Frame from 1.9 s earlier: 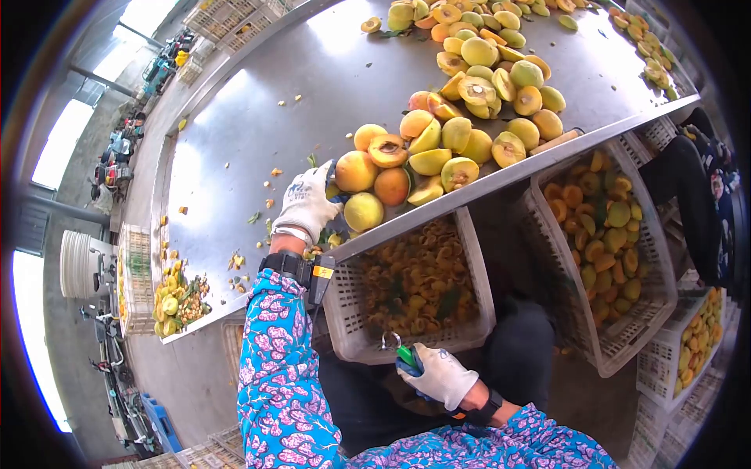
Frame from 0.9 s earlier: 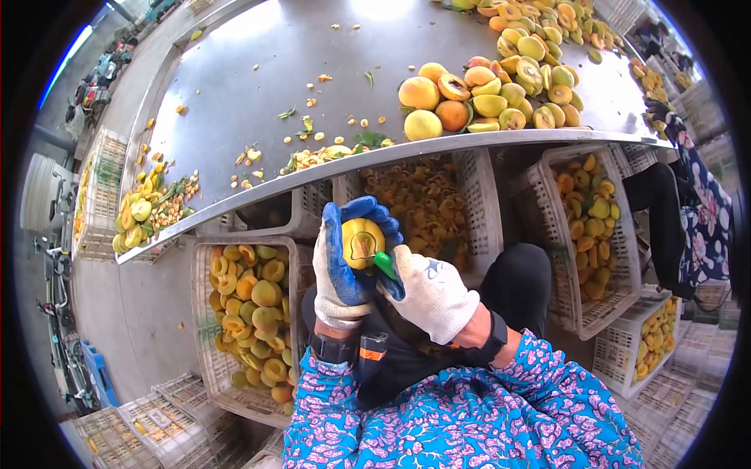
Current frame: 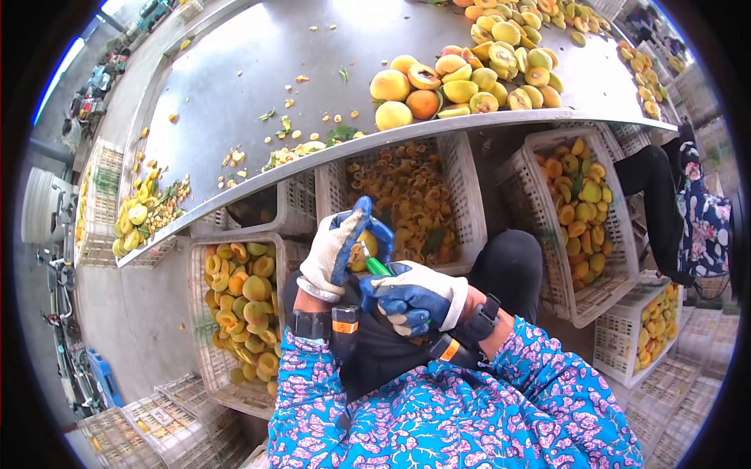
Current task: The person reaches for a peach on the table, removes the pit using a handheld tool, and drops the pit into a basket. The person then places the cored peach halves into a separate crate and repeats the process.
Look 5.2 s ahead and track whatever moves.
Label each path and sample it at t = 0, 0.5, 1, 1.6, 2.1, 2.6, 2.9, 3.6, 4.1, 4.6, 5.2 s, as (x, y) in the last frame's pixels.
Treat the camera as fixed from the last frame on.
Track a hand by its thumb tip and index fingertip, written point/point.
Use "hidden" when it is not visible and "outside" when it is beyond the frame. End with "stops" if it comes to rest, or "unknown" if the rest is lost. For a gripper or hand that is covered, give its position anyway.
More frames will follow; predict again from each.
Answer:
green-handled pitting tool: (375, 266) (378, 272) (415, 239) (413, 265) (414, 256) (406, 227) (359, 241) (357, 236) (359, 235) (369, 241) (354, 236)
yellow peach half: (363, 250) (369, 253) (354, 221) hidden hidden hidden hidden hidden hidden hidden hidden
yellow-green peach half: (393, 116) (393, 116) (393, 116) (393, 116) (386, 106) (330, 203) (338, 220) (344, 219) (348, 219) (360, 225) (345, 220)
left hand: (366, 202)/(385, 234) (379, 204)/(391, 237) (326, 183)/(358, 189) (246, 192)/(236, 182) (404, 104)/(382, 98) (298, 179)/(338, 166) (300, 196)/(344, 187) (306, 198)/(344, 191) (314, 197)/(347, 192) (333, 194)/(365, 197) (318, 193)/(348, 194)
right hand: (374, 285)/(366, 291) (373, 295)/(376, 309) (404, 258)/(415, 262) (419, 275)/(425, 275) (420, 266)/(427, 267) (399, 247)/(412, 241) (360, 262)/(378, 247) (362, 254)/(372, 242) (368, 254)/(375, 241) (366, 261)/(376, 256) (365, 255)/(371, 249)

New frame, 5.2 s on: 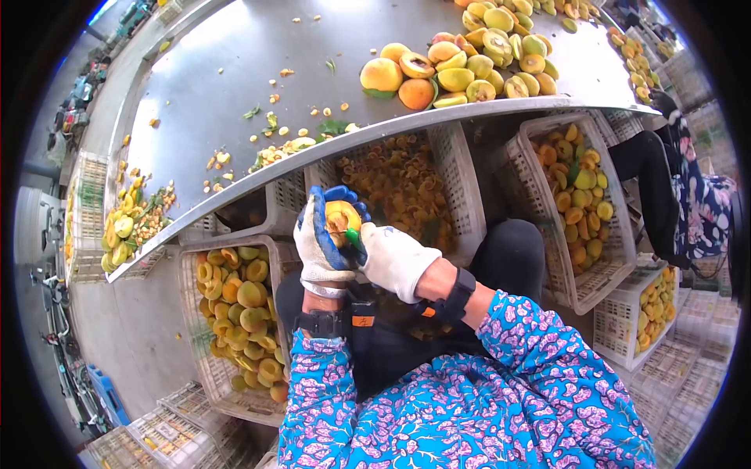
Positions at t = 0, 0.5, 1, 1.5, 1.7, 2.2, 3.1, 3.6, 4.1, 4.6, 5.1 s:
green-handled pitting tool: (352, 237) (380, 239) (389, 199) (375, 233) (366, 236) (362, 243) (389, 273) (389, 276) (381, 281) (371, 271) (378, 273)
yellow-green peach half: (341, 220) (358, 233) (348, 225) (340, 223) (344, 223) (350, 231) (382, 257) (376, 261) (377, 259) (367, 253) (375, 258)
left hand: (311, 193)/(343, 192) (326, 197)/(358, 194) (320, 209)/(342, 184) (301, 202)/(335, 185) (307, 203)/(340, 185) (321, 203)/(346, 200) (377, 215)/(395, 235) (380, 219)/(389, 240) (381, 226)/(387, 234) (360, 216)/(376, 226) (369, 216)/(389, 237)
right hand: (365, 257)/(370, 249) (380, 252)/(387, 240) (373, 221)/(379, 220) (373, 250)/(389, 239) (366, 254)/(382, 246) (373, 263)/(378, 250) (377, 292)/(382, 298) (387, 296)/(372, 305) (375, 302)/(371, 316) (371, 286)/(354, 308) (382, 288)/(370, 307)

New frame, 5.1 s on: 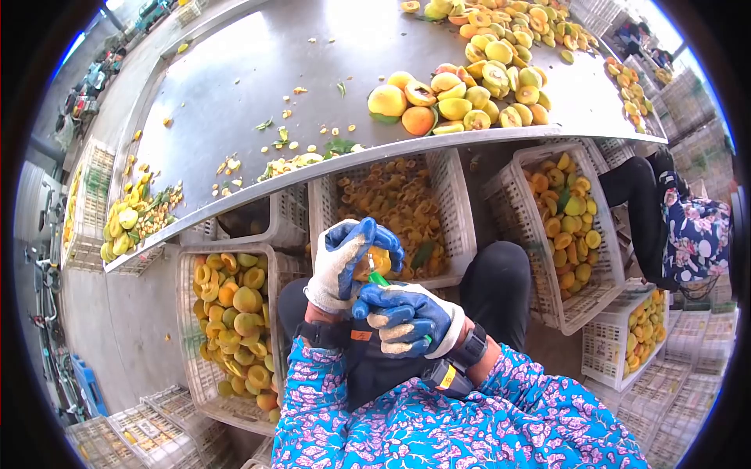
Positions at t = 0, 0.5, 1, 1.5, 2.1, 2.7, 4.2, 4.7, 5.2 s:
green-handled pitting tool: (375, 277) (385, 274) (364, 258) (410, 242) (410, 269) (407, 270) (377, 272) (388, 274) (383, 278)
yellow-green peach half: (373, 263) (376, 262) (360, 246) (338, 234) hidden hidden hidden hidden hidden
yellow-orange peach half: (387, 102) (387, 102) (387, 102) (387, 102) (387, 102) (386, 98) (365, 251) (376, 257) (372, 265)
left hand: (371, 224)/(387, 245) (372, 221)/(398, 244) (337, 209)/(367, 216) (296, 205)/(328, 200) (249, 211)/(239, 199) (400, 105)/(385, 84) (353, 226)/(371, 219) (366, 228)/(388, 225) (362, 226)/(387, 232)
right hand: (378, 291)/(366, 307) (390, 284)/(378, 309) (373, 265)/(348, 279) (391, 255)/(400, 245) (405, 274)/(418, 274) (404, 275)/(414, 275) (366, 296)/(367, 298) (383, 291)/(375, 303) (386, 290)/(373, 317)

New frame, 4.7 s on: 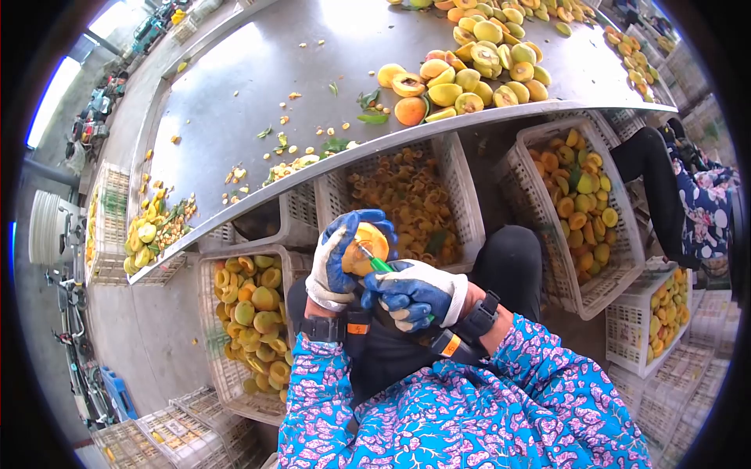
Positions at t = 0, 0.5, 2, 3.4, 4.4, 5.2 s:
green-handled pitting tool: (379, 265) (375, 270) (381, 239) (425, 256) (345, 260) (360, 267)
yellow-orange peach half: (365, 250) (366, 256) (350, 237) hidden (221, 341) (221, 341)
deep orange peach half: (410, 111) (410, 111) (410, 111) (380, 101) (331, 241) (353, 248)
left hand: (355, 222)/(378, 218) (349, 221)/(377, 225) (303, 215)/(331, 205) (393, 104)/(383, 87) (294, 221)/(326, 211) (332, 216)/(360, 224)
right hand: (375, 282)/(369, 294) (379, 281)/(367, 307) (385, 251)/(371, 278) (423, 263)/(435, 263) (344, 278)/(360, 267) (355, 285)/(360, 295)

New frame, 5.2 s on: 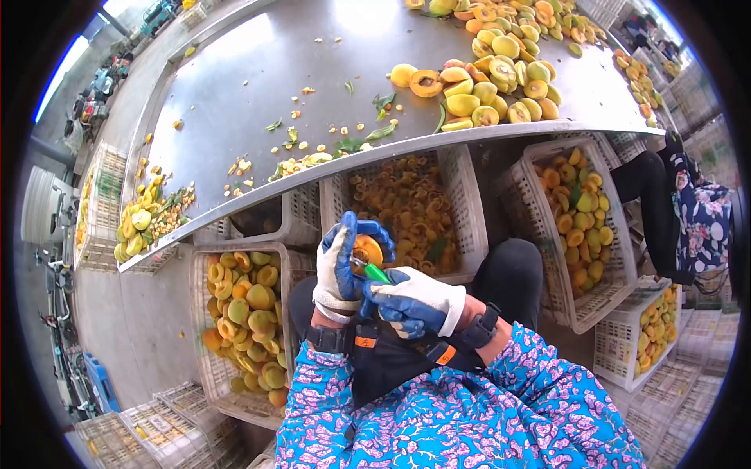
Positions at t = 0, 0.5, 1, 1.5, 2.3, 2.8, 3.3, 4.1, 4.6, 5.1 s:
green-handled pitting tool: (374, 272) (374, 274) (367, 277) (410, 269) (423, 265) (443, 230) (356, 246) (375, 269) stops
deep orange peach half: (366, 252) (360, 262) (363, 257) (295, 253) hidden hidden hidden hidden hidden hidden
orange peach half with dark centre: (426, 83) (426, 83) (426, 83) (426, 83) (433, 83) (360, 187) (352, 259) (357, 249) (356, 250) (363, 251)
left hand: (351, 218)/(377, 228) (339, 217)/(378, 238) (336, 213)/(375, 232) (270, 229)/(270, 217) (437, 95)/(437, 71) (344, 152)/(374, 146) (320, 221)/(355, 209) (316, 217)/(353, 205) (320, 219)/(352, 209) (343, 217)/(359, 212)
right hand: (369, 290)/(373, 301) (380, 286)/(371, 315) (380, 284)/(370, 313) (403, 280)/(411, 287) (422, 271)/(429, 272) (431, 242)/(435, 245) (362, 264)/(358, 232) (372, 290)/(389, 275) stops

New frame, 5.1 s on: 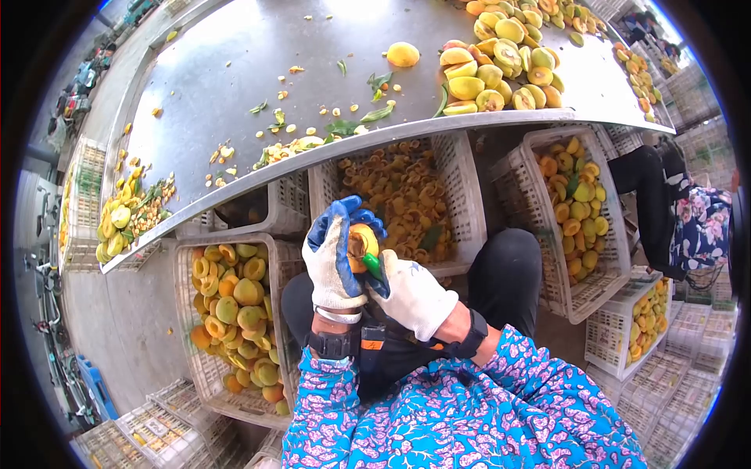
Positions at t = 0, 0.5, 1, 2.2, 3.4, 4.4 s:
green-handled pitting tool: (372, 263) (400, 278) (390, 281) (386, 275) (422, 260) (380, 242)
orange peach half with dark centre: (361, 246) (386, 265) (380, 264) (382, 263) hidden hidden
golden peach half: (402, 55) (402, 55) (402, 55) (402, 55) (402, 55) (329, 227)
left hand: (339, 211)/(356, 204) (387, 215)/(401, 229) (373, 223)/(393, 237) (362, 212)/(395, 240) (357, 88)/(342, 68) (285, 196)/(325, 179)
right hand: (366, 285)/(382, 272) (393, 297)/(393, 310) (383, 299)/(384, 312) (393, 283)/(389, 308) (419, 269)/(427, 273) (380, 269)/(393, 254)

